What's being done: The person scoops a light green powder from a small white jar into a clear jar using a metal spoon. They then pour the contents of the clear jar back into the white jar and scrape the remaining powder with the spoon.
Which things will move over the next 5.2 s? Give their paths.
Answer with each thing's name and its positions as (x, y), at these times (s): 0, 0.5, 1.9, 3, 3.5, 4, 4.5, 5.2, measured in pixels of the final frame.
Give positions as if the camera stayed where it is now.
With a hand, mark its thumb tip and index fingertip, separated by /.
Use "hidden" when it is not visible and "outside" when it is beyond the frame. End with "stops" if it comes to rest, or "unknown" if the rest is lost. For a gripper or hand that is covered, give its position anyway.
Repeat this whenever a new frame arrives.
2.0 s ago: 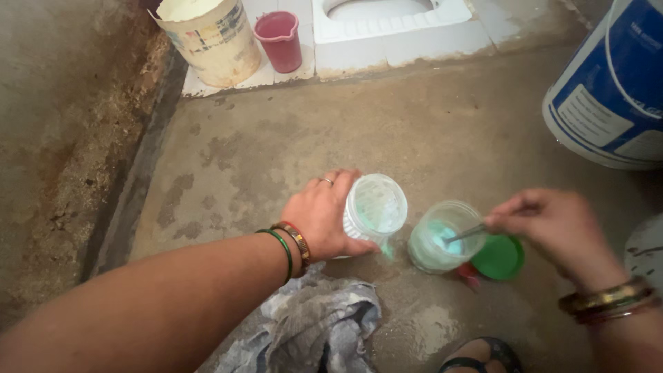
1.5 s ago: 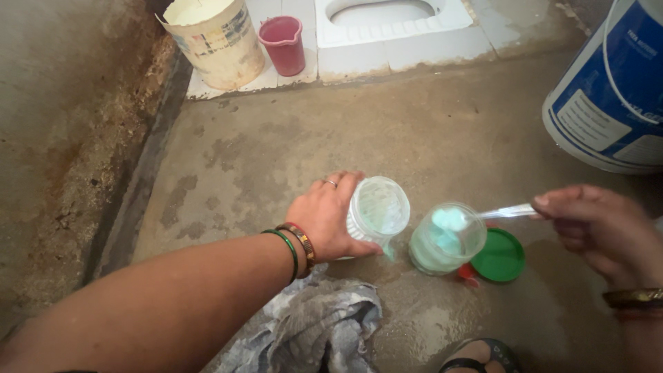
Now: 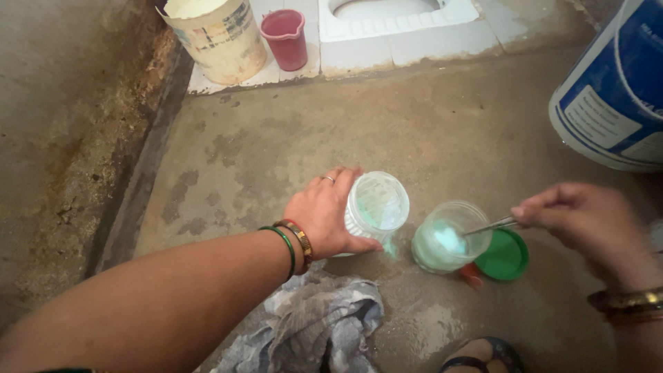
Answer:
metal spoon: (489, 228) (451, 191) (489, 224) (469, 222) (466, 234) (496, 215) (450, 190) (462, 247)
right hand: (522, 215)/(527, 216) (503, 189)/(507, 192) (532, 214)/(534, 213) (476, 226)/(480, 226) (475, 225)/(481, 227) (546, 197)/(545, 205) (491, 190)/(501, 187) (466, 242)/(476, 246)

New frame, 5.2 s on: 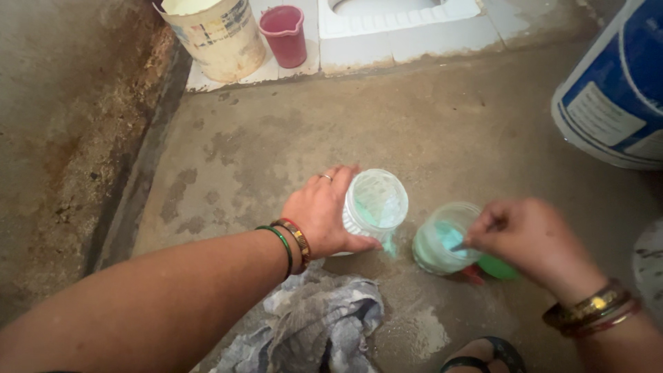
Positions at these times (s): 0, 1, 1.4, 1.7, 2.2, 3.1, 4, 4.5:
metal spoon: (463, 246) (429, 199) (478, 233) (462, 242) (499, 226) (495, 231) (495, 228) (432, 199)
left hand: (375, 247)/(352, 165) (377, 249)/(356, 170) (375, 249)/(353, 169) (375, 247)/(352, 164) (377, 248)/(356, 168) (372, 255)/(365, 172) stops
right hand: (466, 241)/(477, 245) (470, 212)/(477, 205) (497, 224)/(506, 223) (465, 239)/(470, 239) (553, 216)/(552, 221) (529, 211)/(536, 209) (547, 213)/(546, 217) (478, 207)/(485, 204)

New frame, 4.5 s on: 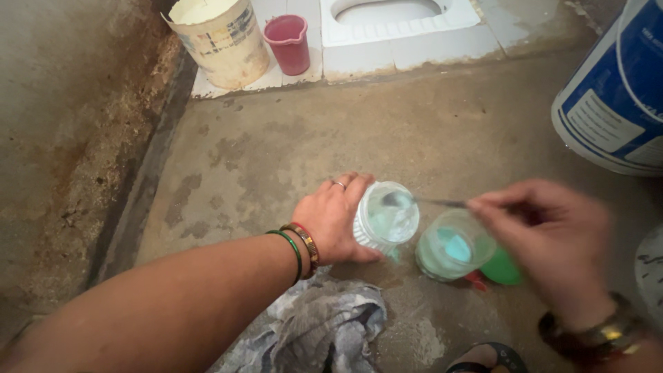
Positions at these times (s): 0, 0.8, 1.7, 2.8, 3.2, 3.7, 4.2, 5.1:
ribbed white plastic jar: (382, 218) (377, 215) (376, 214) (364, 205) (384, 217) (386, 215) (388, 214) (382, 206)
metal spoon: (435, 202) (460, 240) (471, 225) (471, 207) (477, 206) (469, 212) (499, 215) (507, 190)
small clear jar of green powder: (454, 246) (454, 246) (453, 242) (453, 215) stops
left hand: (376, 258)/(367, 175) (374, 256)/(362, 173) (374, 257)/(359, 174) (366, 247)/(349, 166) (390, 258)/(371, 174) (381, 259)/(374, 176) (388, 260)/(375, 183) (384, 252)/(365, 167)
right hand: (481, 210)/(489, 207) (464, 238)/(470, 238) (475, 222)/(483, 220) (484, 205)/(485, 195) (482, 209)/(491, 203) (486, 208)/(488, 202) (552, 218)/(552, 220) (542, 179)/(550, 173)

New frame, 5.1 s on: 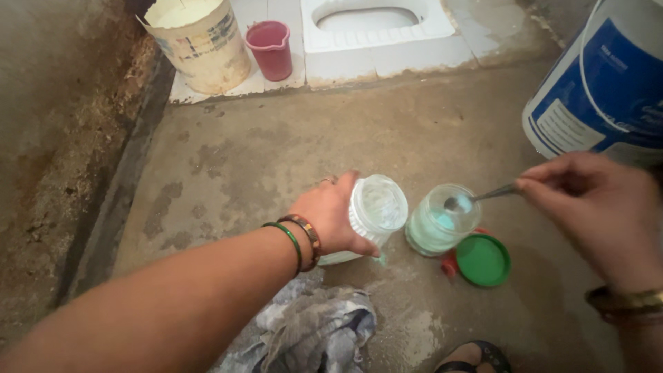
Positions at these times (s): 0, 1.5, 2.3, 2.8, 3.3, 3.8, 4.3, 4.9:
metal spoon: (488, 195) (445, 194) (457, 222) (452, 231) (441, 219) (441, 227) (437, 216) (457, 213)
right hand: (519, 184)/(527, 178) (498, 195)/(498, 193) (465, 228)/(465, 228) (462, 241)/(461, 234) (450, 230)/(449, 223) (453, 228)/(451, 226) (456, 219)/(443, 215) (470, 208)/(473, 210)

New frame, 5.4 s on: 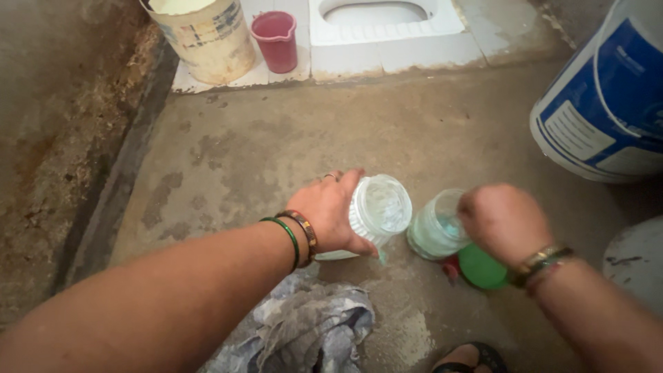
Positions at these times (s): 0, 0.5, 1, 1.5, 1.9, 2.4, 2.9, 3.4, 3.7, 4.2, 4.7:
ribbed white plastic jar: (371, 211) (382, 214) (378, 217) (376, 217) (374, 219) (372, 212) (385, 215) (366, 209) (364, 209) (369, 210) (374, 216)
metal spoon: (466, 222) (474, 230) (481, 225) (444, 210) (450, 228) (467, 223) (478, 206) (462, 220) (442, 231) (471, 221) (433, 206)
left hand: (373, 257)/(359, 168) (379, 258)/(369, 179) (374, 261)/(368, 177) (373, 257)/(365, 178) (366, 260)/(365, 177) (370, 254)/(363, 170) (383, 258)/(373, 177) (373, 252)/(347, 168) (373, 250)/(348, 169) (373, 254)/(354, 172) (372, 258)/(360, 177)
right hand: (463, 222)/(464, 217) (510, 233)/(507, 232) (529, 232)/(522, 234) (493, 214)/(494, 206) (457, 231)/(459, 229) (501, 216)/(502, 217) (530, 205)/(526, 209) (481, 209)/(488, 206) (450, 231)/(453, 229) (516, 218)/(512, 220) (485, 213)/(485, 211)

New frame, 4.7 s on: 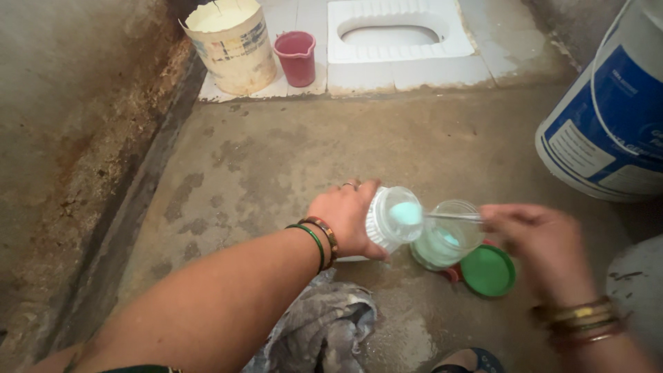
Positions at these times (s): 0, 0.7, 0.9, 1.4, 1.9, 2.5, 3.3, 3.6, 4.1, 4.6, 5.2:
ribbed white plastic jar: (385, 221) (386, 221) (386, 220) (386, 220) (388, 225) (386, 218) (380, 217) (383, 217) (384, 222) (353, 225) (344, 217)
metal spoon: (443, 216) (456, 242) (463, 237) (488, 233) (417, 234) (453, 217) (457, 246) (483, 238) (482, 221) (492, 184) (498, 210)
left hand: (383, 261)/(374, 183) (387, 261)/(374, 184) (387, 259)/(376, 183) (386, 261)/(376, 181) (384, 261)/(379, 185) (390, 258)/(374, 173) (384, 256)/(368, 174) (385, 257)/(368, 177) (382, 266)/(372, 184) (338, 267)/(352, 190) (293, 204)/(310, 157)
right hand: (494, 224)/(494, 223) (465, 246)/(469, 242) (480, 234)/(484, 235) (534, 230)/(532, 236) (433, 237)/(437, 231) (483, 226)/(490, 220) (463, 242)/(468, 241) (524, 234)/(521, 232) (532, 219)/(526, 219) (541, 185)/(542, 185) (545, 204)/(548, 204)

